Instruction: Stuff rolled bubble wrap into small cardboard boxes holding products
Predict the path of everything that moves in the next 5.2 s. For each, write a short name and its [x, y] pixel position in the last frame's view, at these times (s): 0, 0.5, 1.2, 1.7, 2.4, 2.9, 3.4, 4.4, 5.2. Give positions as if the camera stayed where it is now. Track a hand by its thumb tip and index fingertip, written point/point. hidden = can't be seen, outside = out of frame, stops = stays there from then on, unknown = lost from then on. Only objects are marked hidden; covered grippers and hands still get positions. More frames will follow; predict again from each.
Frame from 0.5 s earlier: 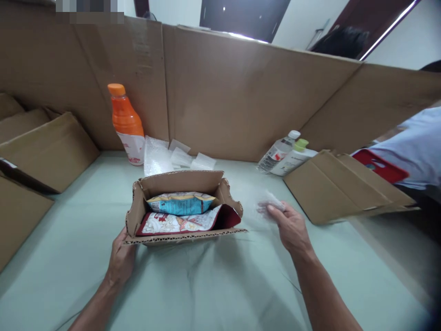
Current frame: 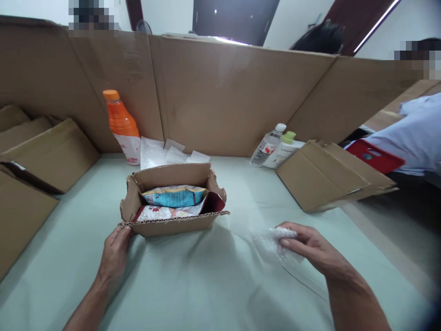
small cardboard box with blue and white snack bags: [174, 202] [173, 205] [175, 214] [172, 207] [166, 203] [166, 202] [171, 194] [173, 180] [173, 180]
bubble wrap strip: [276, 245] [238, 209] [240, 201] stops
long bubble wrap strip: [198, 158] [198, 158] [197, 158] [233, 170] [234, 224] [222, 244] [222, 244] [222, 244] [204, 248]
left hand: [133, 224]/[137, 223] [140, 225]/[138, 229] [141, 232]/[133, 239] [140, 226]/[136, 235] [130, 233]/[127, 228] [142, 245]/[132, 233] [148, 226]/[144, 221] [193, 247]/[198, 232] [182, 279]/[193, 259]
right hand: [278, 238]/[276, 243] [244, 198]/[245, 200] [201, 166]/[199, 164] [246, 176]/[243, 173] [245, 234]/[237, 226] [243, 239]/[237, 230] [211, 211]/[207, 200] [232, 223]/[228, 219] [219, 211]/[214, 210]

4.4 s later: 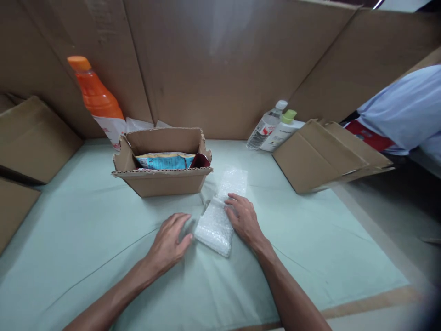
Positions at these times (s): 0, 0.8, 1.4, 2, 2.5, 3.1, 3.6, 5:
bubble wrap strip: [233, 184] [233, 184] [233, 184] [233, 184] [233, 184] [233, 184] [233, 184] [243, 182]
long bubble wrap strip: [215, 226] [198, 233] [198, 227] [197, 229] [197, 230] [200, 224] [207, 217] [205, 224]
left hand: [187, 232]/[192, 218] [176, 263]/[187, 244] [175, 251]/[183, 242] [177, 254]/[186, 246] [177, 254]/[185, 246] [179, 264]/[189, 257] [182, 260]/[193, 252] [178, 255]/[187, 248]
right hand: [227, 207]/[223, 203] [213, 196]/[208, 195] [226, 198]/[223, 192] [221, 192]/[213, 191] [213, 208]/[209, 199] [235, 193]/[230, 192] [225, 160]/[221, 159] [254, 168]/[250, 165]

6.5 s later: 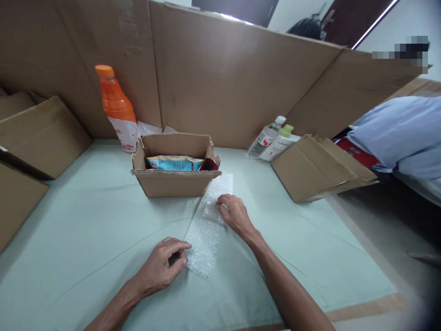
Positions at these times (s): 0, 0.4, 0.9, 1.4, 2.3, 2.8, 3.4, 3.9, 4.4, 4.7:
bubble wrap strip: [216, 201] [213, 206] [214, 208] [214, 208] [214, 208] [216, 219] [220, 211] [218, 209] [216, 216] [212, 228]
long bubble wrap strip: [205, 236] [204, 237] [204, 238] [204, 238] [204, 235] [210, 228] [217, 214] [216, 213] [214, 219] [211, 231]
left hand: [183, 257]/[191, 250] [182, 256]/[191, 250] [182, 256]/[191, 250] [182, 258]/[191, 252] [165, 268]/[188, 253] [172, 256]/[192, 232] [196, 226]/[200, 228] [195, 239]/[208, 227] [202, 237]/[207, 222] [194, 242]/[204, 230]
right hand: [217, 205]/[214, 206] [214, 210]/[210, 208] [209, 211]/[204, 211] [210, 222]/[205, 219] [214, 266]/[202, 259] [218, 253]/[214, 255] [240, 241]/[236, 233] [221, 239]/[214, 235] [219, 246]/[214, 237] [223, 249]/[217, 239]

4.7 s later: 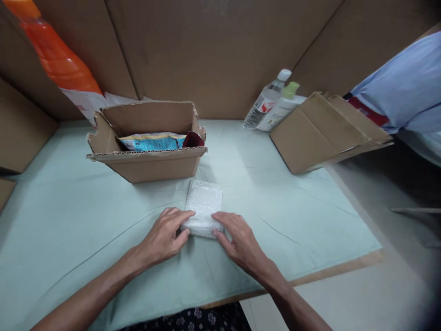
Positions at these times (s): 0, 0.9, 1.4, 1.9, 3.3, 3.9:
small cardboard box with blue and white snack bags: [149, 146] [149, 146] [149, 146] [149, 146] [149, 146] [163, 149]
bubble wrap strip: [204, 210] [201, 212] [197, 223] [192, 215] [162, 140] [173, 142]
long bubble wrap strip: [204, 212] [201, 212] [198, 223] [193, 216] [163, 140] [173, 142]
left hand: [186, 225]/[196, 212] [182, 214]/[179, 197] [187, 221]/[183, 197] [177, 218]/[178, 196] [121, 164]/[85, 126] [146, 171]/[132, 149]
right hand: [216, 230]/[210, 220] [208, 222]/[205, 208] [204, 237]/[207, 206] [200, 213]/[201, 208] [174, 130]/[172, 125] [202, 171]/[203, 155]

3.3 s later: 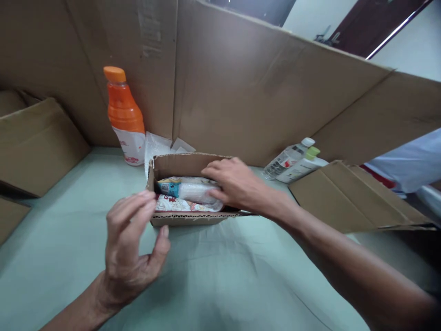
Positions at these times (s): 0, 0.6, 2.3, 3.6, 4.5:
small cardboard box with blue and white snack bags: [193, 194] [194, 199] [424, 307] [370, 262] [370, 262]
bubble wrap strip: [198, 191] [209, 196] hidden hidden hidden
long bubble wrap strip: [198, 191] [209, 196] [209, 196] hidden hidden
left hand: [162, 224]/[154, 197] [180, 229]/[165, 198] [318, 328]/[338, 328] outside outside
right hand: [213, 186]/[209, 178] [235, 233]/[234, 211] outside outside outside/[214, 319]

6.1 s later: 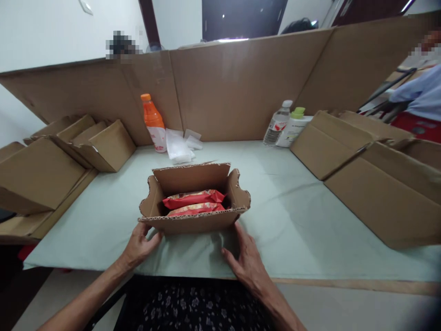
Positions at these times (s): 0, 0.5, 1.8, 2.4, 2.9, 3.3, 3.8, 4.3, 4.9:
small cardboard box with red snack packets: [194, 202] [198, 210] [145, 193] [145, 186] [144, 182] [149, 175] [164, 157] stops
wide bubble wrap sheet: [177, 146] [177, 146] [177, 146] [183, 142] [220, 164] [220, 169] [222, 170] [227, 188] [221, 200]
left hand: [162, 230]/[157, 221] [156, 224]/[156, 217] [142, 198]/[135, 196] [143, 198]/[135, 196] [143, 198]/[134, 197] [145, 195]/[136, 192] [155, 189]/[143, 182] [202, 209]/[208, 196] [202, 203]/[202, 205]
right hand: [226, 247]/[235, 220] [223, 247]/[227, 217] [194, 151]/[193, 150] [192, 146]/[190, 146] [238, 171]/[239, 175] [235, 182]/[234, 180] [234, 189]/[228, 188] [220, 206]/[217, 208] [248, 207]/[242, 203]

